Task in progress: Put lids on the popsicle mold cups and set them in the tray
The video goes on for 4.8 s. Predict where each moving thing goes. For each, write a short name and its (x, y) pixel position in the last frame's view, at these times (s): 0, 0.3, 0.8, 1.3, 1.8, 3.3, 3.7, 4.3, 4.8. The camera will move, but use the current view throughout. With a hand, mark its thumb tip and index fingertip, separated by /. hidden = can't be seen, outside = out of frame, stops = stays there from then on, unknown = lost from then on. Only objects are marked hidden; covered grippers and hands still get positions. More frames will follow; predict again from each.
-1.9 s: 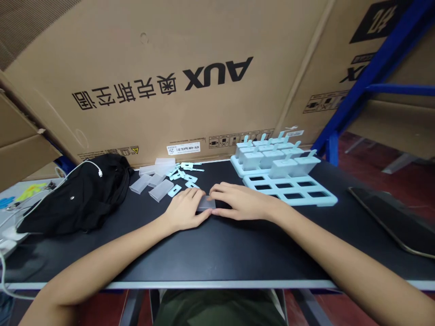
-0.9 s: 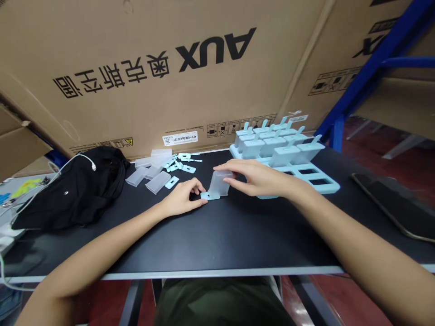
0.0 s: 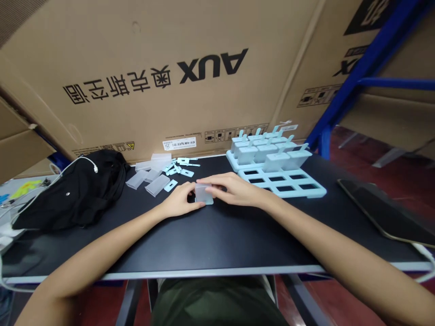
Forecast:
translucent mold cup: (203, 193) (186, 181) (176, 178) (181, 179) (192, 187) (252, 166) (249, 167) (255, 166) (255, 166)
light blue slotted lid: (207, 202) (200, 189) (189, 183) (196, 179) (198, 181) (254, 158) stops
light blue popsicle stick: (192, 165) (191, 163) (207, 161) (212, 175) (209, 174) hidden hidden (258, 153) (258, 153)
translucent mold cup: (157, 186) (157, 186) (157, 186) (157, 186) (157, 186) (157, 186) (157, 186) (160, 185) (187, 186)
light blue slotted lid: (171, 186) (171, 186) (171, 186) (171, 186) (171, 186) (171, 186) (170, 187) (202, 189) (207, 193)
left hand: (204, 204)/(202, 192) (196, 191)/(190, 178) (191, 187)/(178, 172) (186, 179)/(178, 173) (196, 191)/(181, 186) (200, 197)/(198, 198) (195, 197)/(195, 194) (185, 191)/(183, 192) (188, 193)/(193, 178)
right hand: (209, 188)/(197, 184) (196, 162)/(193, 160) (207, 168)/(205, 166) (199, 178)/(209, 176) (200, 185)/(204, 174) (259, 161)/(249, 159) (250, 151)/(244, 150) (204, 193)/(199, 192) (205, 189)/(199, 182)

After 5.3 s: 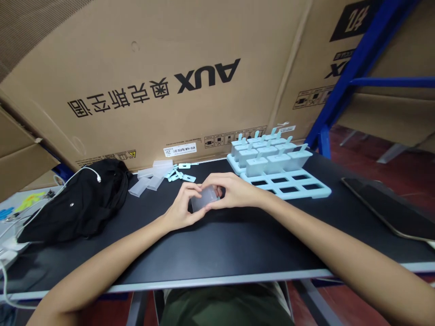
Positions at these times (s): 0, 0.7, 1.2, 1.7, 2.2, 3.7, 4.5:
translucent mold cup: (204, 198) (214, 188) (212, 190) (210, 192) (210, 193) (202, 191) (189, 182)
light blue slotted lid: (210, 200) (210, 202) (210, 201) (209, 201) (210, 201) (204, 201) (200, 196)
left hand: (206, 210)/(200, 198) (207, 206)/(204, 198) (205, 204)/(200, 196) (206, 204)/(201, 194) (206, 204)/(202, 194) (204, 199)/(201, 194) (195, 188)/(186, 184)
right hand: (206, 209)/(201, 195) (217, 186)/(211, 181) (217, 185)/(204, 179) (213, 188)/(200, 181) (214, 192)/(198, 182) (211, 200)/(198, 173) (207, 196)/(200, 195)

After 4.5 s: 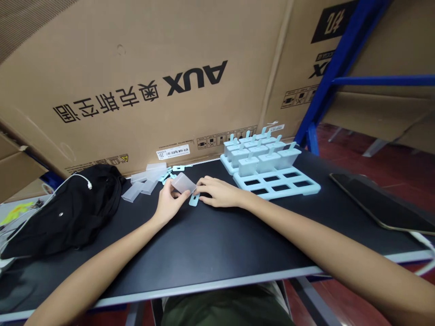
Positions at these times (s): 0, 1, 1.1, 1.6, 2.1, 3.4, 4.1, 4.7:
translucent mold cup: (183, 185) (184, 191) (187, 193) (187, 197) (189, 198) stops
light blue slotted lid: (194, 199) (189, 186) (188, 185) (188, 185) (189, 189) stops
light blue popsicle stick: hidden hidden hidden hidden hidden (171, 169) (180, 182) (185, 180)
left hand: (189, 191)/(180, 188) (192, 197)/(180, 184) (191, 195)/(184, 182) (190, 193)/(188, 186) (193, 198)/(185, 194) (193, 202)/(191, 192) stops
right hand: (201, 199)/(194, 198) (194, 186)/(191, 184) (193, 186)/(189, 184) (193, 186)/(187, 183) (195, 176)/(190, 185) (176, 174)/(176, 170) (191, 174)/(189, 178) (198, 174)/(198, 179)

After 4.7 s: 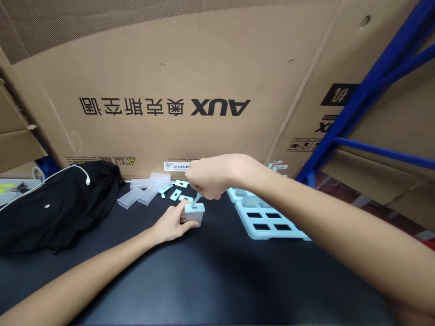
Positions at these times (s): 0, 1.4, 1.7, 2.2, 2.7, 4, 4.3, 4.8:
translucent mold cup: (194, 218) hidden (300, 210) (301, 211) (297, 211) (294, 214) (300, 211) (300, 211)
light blue slotted lid: (195, 207) hidden (306, 200) (308, 203) (302, 204) (299, 206) (305, 205) (305, 205)
light blue popsicle stick: (196, 198) hidden (316, 197) (312, 198) stops
translucent mold cup: (148, 196) (148, 196) (148, 196) (148, 196) (148, 196) (148, 196) (148, 196) (157, 196)
left hand: (198, 225)/(194, 211) (198, 227)/(198, 231) (197, 228)/(198, 232) (197, 229)/(198, 233) (198, 229)/(198, 233) (196, 231)/(197, 233) (183, 212)/(180, 205) (175, 207)/(171, 204)

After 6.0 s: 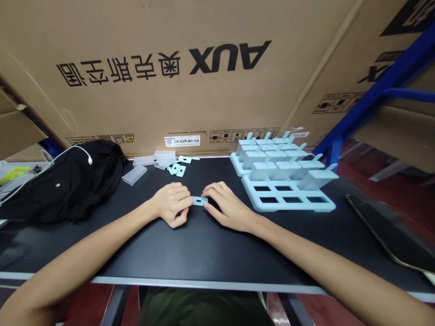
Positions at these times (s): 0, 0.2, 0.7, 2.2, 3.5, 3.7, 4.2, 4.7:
translucent mold cup: hidden hidden (191, 193) (199, 206) (216, 200) (216, 200) (208, 202) (207, 202)
light blue slotted lid: (199, 201) (199, 201) (203, 201) (192, 201) (202, 209) stops
left hand: (186, 211)/(185, 210) (191, 219)/(191, 219) (197, 224)/(198, 226) (201, 243)/(200, 241) (198, 215)/(201, 200) (200, 216)/(201, 202) stops
right hand: (205, 204)/(202, 201) (205, 204)/(201, 199) (205, 204)/(200, 200) (205, 213)/(193, 200) (216, 199)/(213, 194) (216, 197)/(214, 189) (210, 202)/(205, 192) (210, 203)/(202, 190)

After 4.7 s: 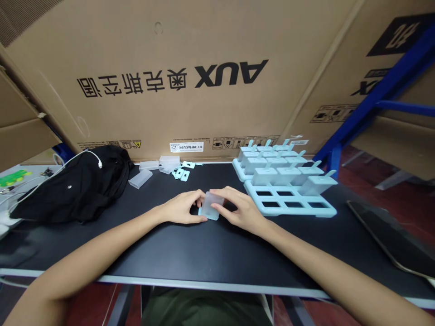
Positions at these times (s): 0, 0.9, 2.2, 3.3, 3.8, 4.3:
translucent mold cup: (212, 205) (206, 207) (207, 206) (201, 193) (193, 190) (194, 192)
light blue slotted lid: (207, 215) (203, 214) (203, 215) (204, 208) (207, 196) (210, 193)
light blue popsicle stick: (198, 164) (198, 164) (198, 164) (213, 185) (227, 190) (225, 192)
left hand: (207, 222)/(204, 205) (209, 219)/(208, 205) (208, 219)/(201, 208) (205, 206)/(199, 193) (197, 194)/(184, 179) (203, 202)/(198, 191)
right hand: (215, 206)/(207, 193) (208, 217)/(198, 195) (209, 217)/(199, 193) (219, 188)/(215, 187) (215, 193)/(222, 193) (211, 195)/(214, 193)

